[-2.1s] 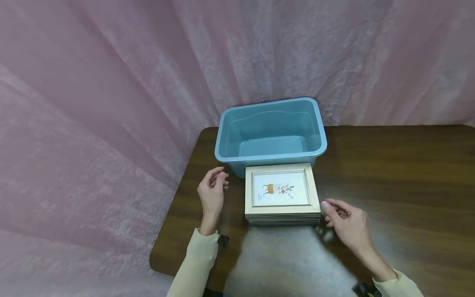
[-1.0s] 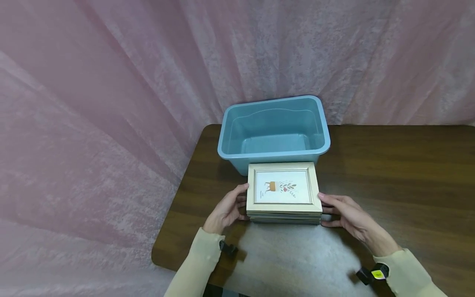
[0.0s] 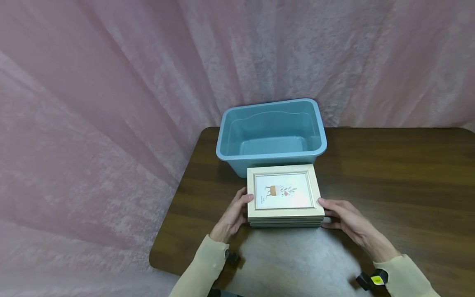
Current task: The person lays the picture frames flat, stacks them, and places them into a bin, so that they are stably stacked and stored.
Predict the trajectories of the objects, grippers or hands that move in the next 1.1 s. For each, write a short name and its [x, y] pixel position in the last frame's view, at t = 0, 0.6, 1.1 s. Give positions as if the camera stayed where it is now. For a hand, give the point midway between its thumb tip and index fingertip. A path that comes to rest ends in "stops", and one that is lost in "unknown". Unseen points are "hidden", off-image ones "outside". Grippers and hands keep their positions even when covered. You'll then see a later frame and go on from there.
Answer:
cream picture frame with deer print: [284, 191] [282, 201] hidden
stack of cream picture frames: [285, 210] [282, 220] hidden
right hand: [313, 201] [313, 211] unknown

